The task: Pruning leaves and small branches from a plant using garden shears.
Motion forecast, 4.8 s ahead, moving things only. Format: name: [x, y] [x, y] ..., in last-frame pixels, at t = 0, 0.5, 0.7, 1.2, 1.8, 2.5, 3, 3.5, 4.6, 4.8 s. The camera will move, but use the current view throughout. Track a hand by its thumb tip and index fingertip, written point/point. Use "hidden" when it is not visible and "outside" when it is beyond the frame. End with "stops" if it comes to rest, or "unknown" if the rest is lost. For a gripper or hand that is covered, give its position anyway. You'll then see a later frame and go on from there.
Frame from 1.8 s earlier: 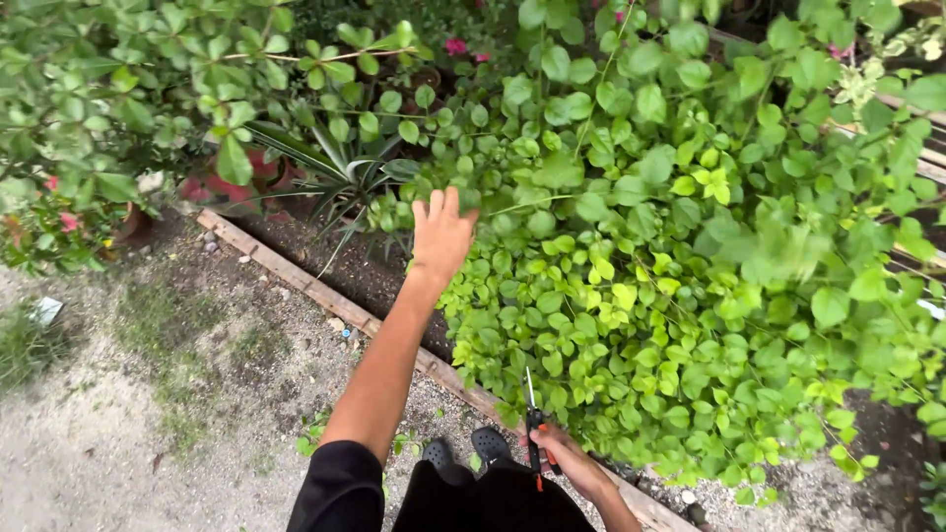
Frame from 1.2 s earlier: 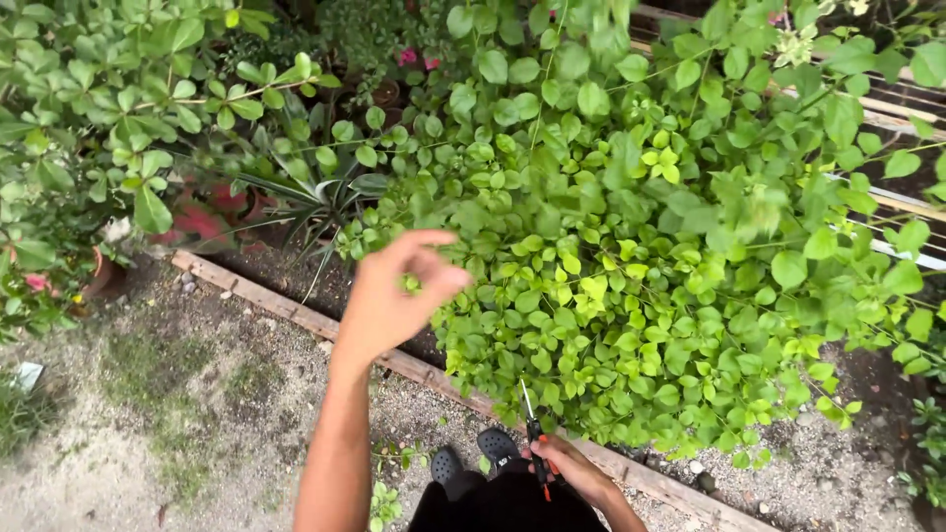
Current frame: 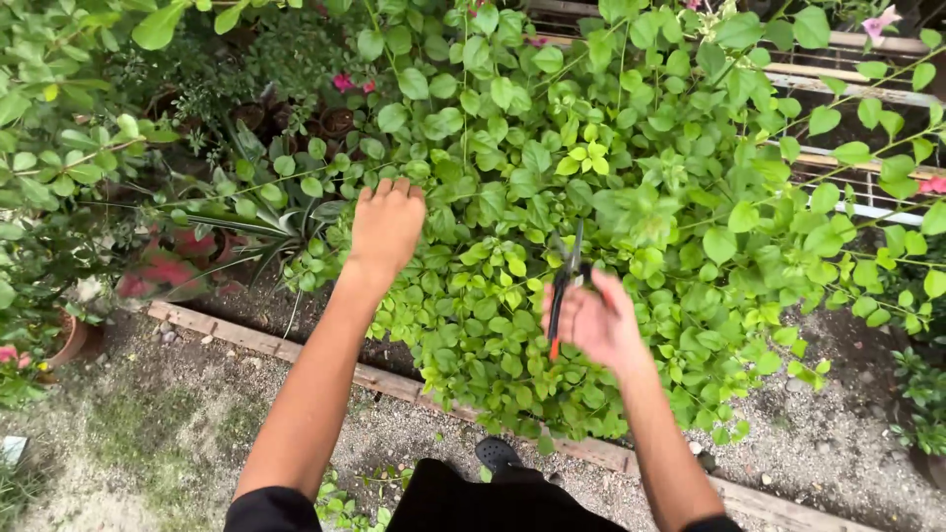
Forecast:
black and orange garden shears: [569, 275] [560, 224] [561, 220] [546, 213] [545, 259] [509, 471] [500, 487] [481, 392] [432, 272] [429, 304]
leafy green sprig: [443, 192] [440, 180] [445, 180] [441, 194] [359, 248] [311, 471] hidden hidden hidden hidden
small leafy sprig: hidden hidden hidden hidden hidden hidden hidden [353, 229] [304, 257] [270, 352]
left hand: [402, 217]/[411, 199] [407, 208]/[412, 192] [408, 209]/[413, 194] [415, 236]/[417, 211] [315, 312]/[314, 302] [329, 500]/[328, 490] [386, 284]/[361, 261] [366, 234]/[364, 224] [314, 276]/[320, 283] [277, 347]/[278, 370]
right hand: [598, 275]/[550, 290] [574, 206]/[543, 229] [588, 202]/[552, 225] [572, 194]/[539, 219] [594, 264]/[528, 274] [520, 482]/[489, 476] [501, 510]/[484, 488] [487, 403]/[466, 408] [437, 281]/[421, 288] [435, 313]/[414, 319]

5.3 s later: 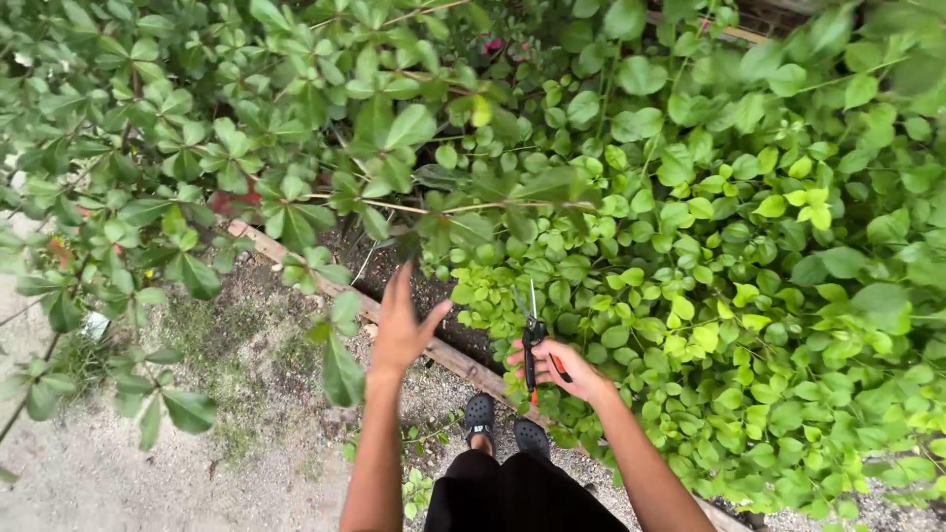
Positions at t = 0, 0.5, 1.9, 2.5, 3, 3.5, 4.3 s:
black and orange garden shears: [534, 334] [531, 319] [523, 303] [533, 263] [529, 296] [546, 425] [631, 498]
left hand: [449, 312]/[403, 272] [449, 264]/[447, 245] [392, 278]/[391, 274] [474, 252]/[477, 242] [412, 308]/[411, 287] [398, 417]/[381, 397] [781, 329]/[791, 305]
right hand: [538, 349]/[513, 347] [533, 327]/[518, 326] [524, 286]/[512, 293] [528, 263]/[520, 268] [520, 303]/[519, 309] [532, 431]/[528, 429] [618, 503]/[613, 505]

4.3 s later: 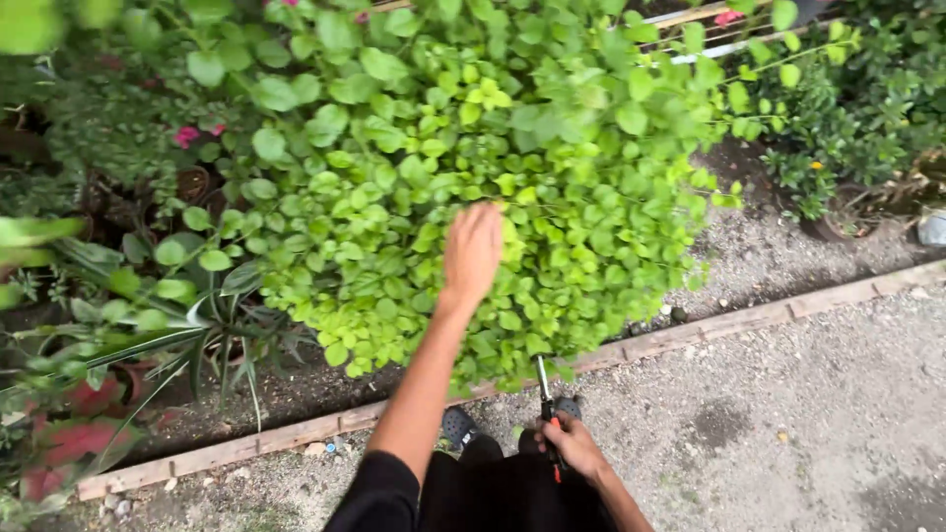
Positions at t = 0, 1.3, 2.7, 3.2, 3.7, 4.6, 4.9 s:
black and orange garden shears: [548, 414] [668, 446] [757, 375] [753, 347] [709, 262] [603, 177] [608, 182]
long shoot with light green leaves: hidden hidden hidden hidden [699, 13] outside outside
right hand: [542, 427]/[543, 431] [666, 452]/[650, 452] [753, 406]/[743, 392] [748, 373]/[737, 350] [710, 280]/[709, 261] [605, 195]/[618, 189] [605, 198]/[621, 192]

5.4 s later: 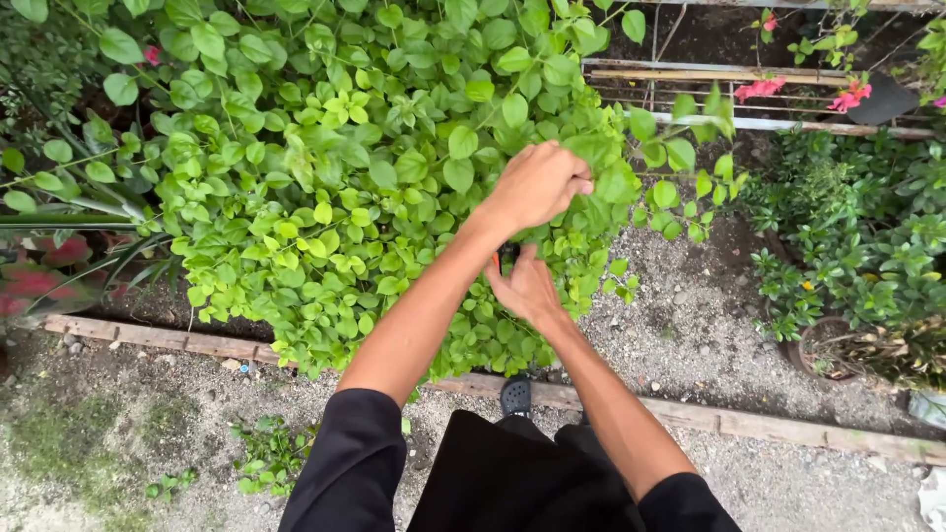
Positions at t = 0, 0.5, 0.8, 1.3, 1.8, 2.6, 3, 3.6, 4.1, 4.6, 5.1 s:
black and orange garden shears: [508, 259] [506, 266] [511, 254] [509, 255] [555, 317] [612, 387] [614, 406] [592, 392] [476, 267] [440, 230] [424, 194]
long shoot with light green leaves: [658, 136] [659, 146] [655, 139] [667, 139] [673, 220] hidden hidden hidden hidden hidden hidden
sprig with pale young leaves: hidden hidden hidden hidden hidden [388, 194] [388, 194] [375, 204] [378, 204] [334, 152] [308, 148]
left hand: [583, 183]/[582, 182] [586, 190]/[585, 189] [584, 189]/[583, 188] [600, 190]/[598, 188] [582, 259]/[577, 250] outside [488, 415]/[479, 401] [371, 193]/[352, 165] [374, 197]/[358, 167] [374, 159]/[368, 157] [354, 168]/[357, 168]
right hand: [488, 263]/[523, 265] [481, 266]/[527, 258] [483, 257]/[530, 240] [483, 255]/[532, 240] [542, 346]/[570, 320] [606, 393]/[605, 394] [610, 402]/[604, 403] [608, 414]/[566, 401] [499, 266]/[459, 296] [459, 222]/[419, 260] [437, 190]/[413, 215]

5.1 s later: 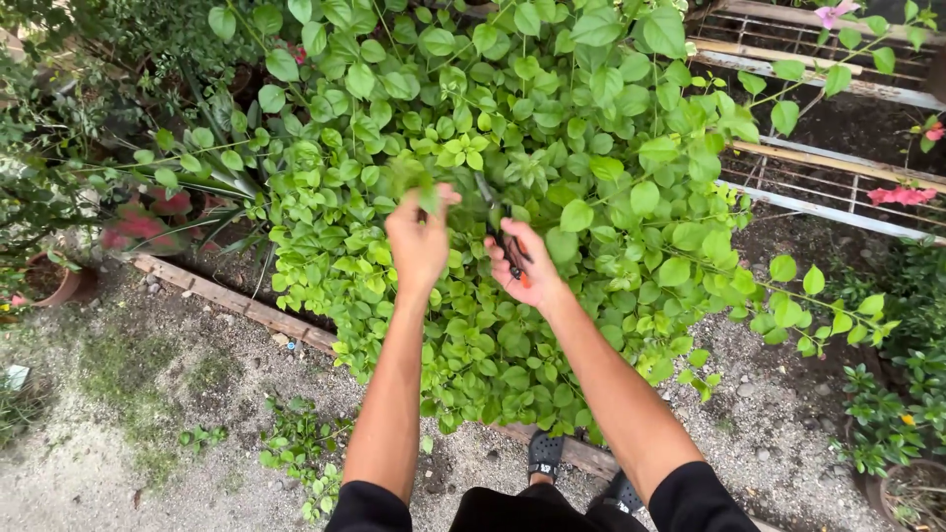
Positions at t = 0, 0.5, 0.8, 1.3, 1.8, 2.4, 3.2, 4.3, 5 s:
black and orange garden shears: [503, 225] [516, 368] [558, 417] [602, 386] [586, 333] [551, 238] [608, 398] [632, 455] [721, 331]
sprig with pale young leaves: [417, 183] [396, 410] [315, 479] hidden hidden hidden hidden hidden hidden
stem with broad green leaves: hidden hidden [609, 222] [609, 222] [653, 157] [615, 148] hidden hidden hidden
left hand: [444, 190]/[447, 190] [399, 400]/[396, 413] [322, 480]/[311, 489] [522, 296]/[517, 279] [622, 192]/[632, 176] [596, 172]/[606, 164] [463, 399]/[458, 409] [568, 288]/[547, 242] [506, 236]/[505, 219]
right hand: [517, 224]/[487, 243] [521, 373]/[505, 382] [564, 430]/[547, 436] [584, 405]/[585, 384] [561, 358]/[595, 348] [532, 267]/[585, 257] [594, 419]/[605, 416] [618, 477]/[618, 460] [708, 356]/[701, 319]

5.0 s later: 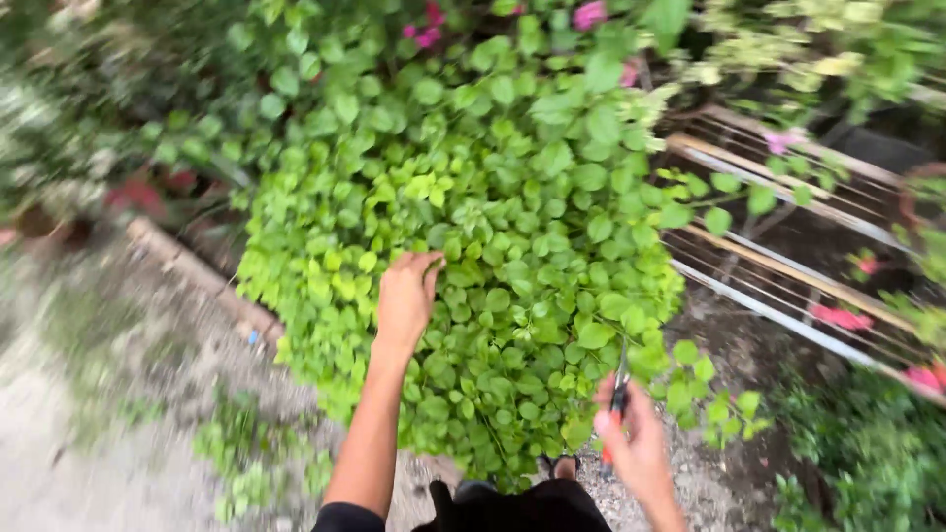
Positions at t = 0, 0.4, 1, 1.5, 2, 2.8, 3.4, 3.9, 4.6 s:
black and orange garden shears: [618, 396] [560, 295] [434, 291] [428, 297] [429, 301] [440, 308] [510, 274] [626, 270] [585, 239]
small green leaf tip: [440, 257] [412, 290] [398, 302] [402, 304] [404, 307] [406, 307] hidden hidden hidden
long branch with large dark leaves: hidden hidden [603, 104] [603, 104] [603, 104] [603, 104] [603, 104] [603, 104] outside
left hand: [435, 270]/[437, 254] [411, 294]/[407, 286] [399, 302]/[391, 295] [405, 305]/[398, 297] [408, 312]/[402, 306] [414, 332]/[411, 323] outside [433, 317]/[413, 300] [629, 53]/[618, 42]
right hand: [598, 417]/[605, 381] [568, 321]/[576, 253] [463, 306]/[448, 267] [455, 307]/[447, 273] [460, 309]/[449, 277] [472, 315]/[462, 283] [540, 316]/[530, 266] [642, 296]/[595, 283] [582, 264]/[609, 235]

